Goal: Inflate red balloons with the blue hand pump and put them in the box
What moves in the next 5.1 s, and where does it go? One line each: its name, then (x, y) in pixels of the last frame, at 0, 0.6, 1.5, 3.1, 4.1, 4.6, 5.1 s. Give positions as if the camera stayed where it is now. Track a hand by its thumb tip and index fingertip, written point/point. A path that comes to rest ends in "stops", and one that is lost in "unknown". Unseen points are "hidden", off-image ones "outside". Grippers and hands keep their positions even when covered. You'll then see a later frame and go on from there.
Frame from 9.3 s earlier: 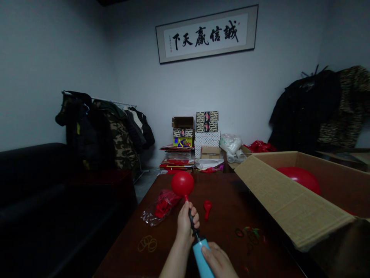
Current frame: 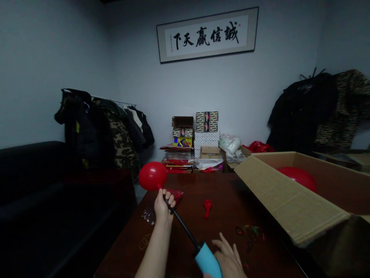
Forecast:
partly inflated red balloon: (153, 176) (170, 185) (172, 186) (175, 185) (175, 172) (173, 173) (179, 180)
blue hand pump: (203, 255) (195, 230) (197, 243) (195, 241) (197, 245) (198, 245) (212, 241)
left hand: (165, 188)/(165, 195) (181, 195)/(181, 202) (182, 203)/(183, 212) (180, 194)/(181, 200) (182, 191)/(183, 200) (179, 186)/(179, 193) (184, 189)/(183, 195)

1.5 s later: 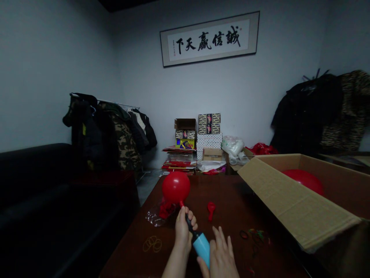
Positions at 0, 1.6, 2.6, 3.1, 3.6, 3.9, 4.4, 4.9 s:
partly inflated red balloon: (176, 187) (178, 186) (178, 173) (176, 174) (182, 181) (188, 180) (172, 173) (161, 183)
blue hand pump: (201, 244) (199, 242) (201, 246) (202, 246) (217, 242) (211, 237) (202, 255) (208, 256)
left hand: (186, 204)/(186, 213) (184, 194)/(184, 201) (186, 192)/(186, 201) (183, 186)/(182, 194) (188, 190)/(186, 196) (194, 191)/(193, 198) (179, 185)/(179, 192) (174, 190)/(174, 198)
right hand: (198, 257)/(207, 244) (200, 245)/(196, 243) (203, 249)/(197, 245) (211, 237)/(194, 262) (220, 229)/(211, 257) (213, 225)/(200, 247) unknown

